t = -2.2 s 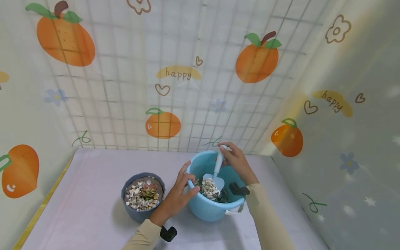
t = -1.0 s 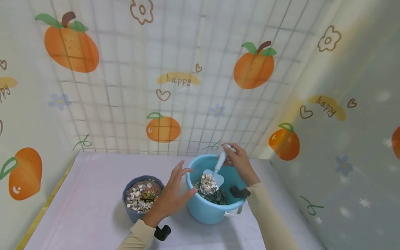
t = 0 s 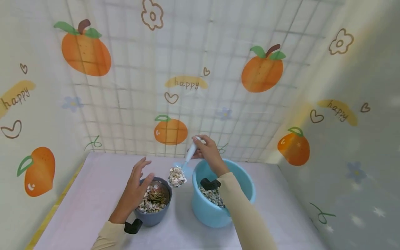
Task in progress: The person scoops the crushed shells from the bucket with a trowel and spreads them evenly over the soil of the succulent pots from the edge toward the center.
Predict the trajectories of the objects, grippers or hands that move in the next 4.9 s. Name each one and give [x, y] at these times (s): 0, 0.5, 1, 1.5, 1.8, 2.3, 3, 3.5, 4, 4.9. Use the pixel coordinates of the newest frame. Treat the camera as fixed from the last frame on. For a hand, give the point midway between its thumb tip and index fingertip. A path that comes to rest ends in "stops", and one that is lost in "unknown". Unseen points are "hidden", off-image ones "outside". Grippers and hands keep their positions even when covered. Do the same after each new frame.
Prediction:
light blue plastic trowel: [186, 163] [172, 167] [170, 169] stops
left hand: [167, 166] [156, 173] [156, 176] [155, 177] [154, 177] [152, 179] [163, 173] [162, 173] [161, 173] [155, 174]
right hand: [206, 138] [196, 142] [193, 145] [192, 145] [193, 145] [193, 145] [192, 147] [191, 148] [191, 148] [195, 147]

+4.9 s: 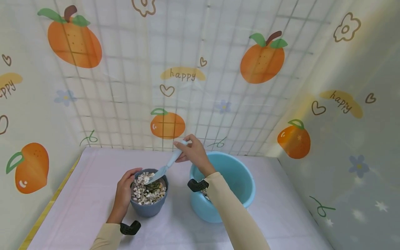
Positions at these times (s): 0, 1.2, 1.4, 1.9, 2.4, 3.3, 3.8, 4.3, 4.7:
light blue plastic trowel: [167, 166] [168, 164] [167, 164] [168, 165] [170, 158] [221, 155] [219, 169] [219, 176] [217, 180]
left hand: [152, 169] [149, 171] [148, 171] [147, 171] [146, 170] [188, 165] [207, 177] [210, 181] [210, 181]
right hand: [192, 142] [195, 141] [195, 141] [196, 141] [200, 136] [248, 134] [240, 145] [230, 155] [227, 160]

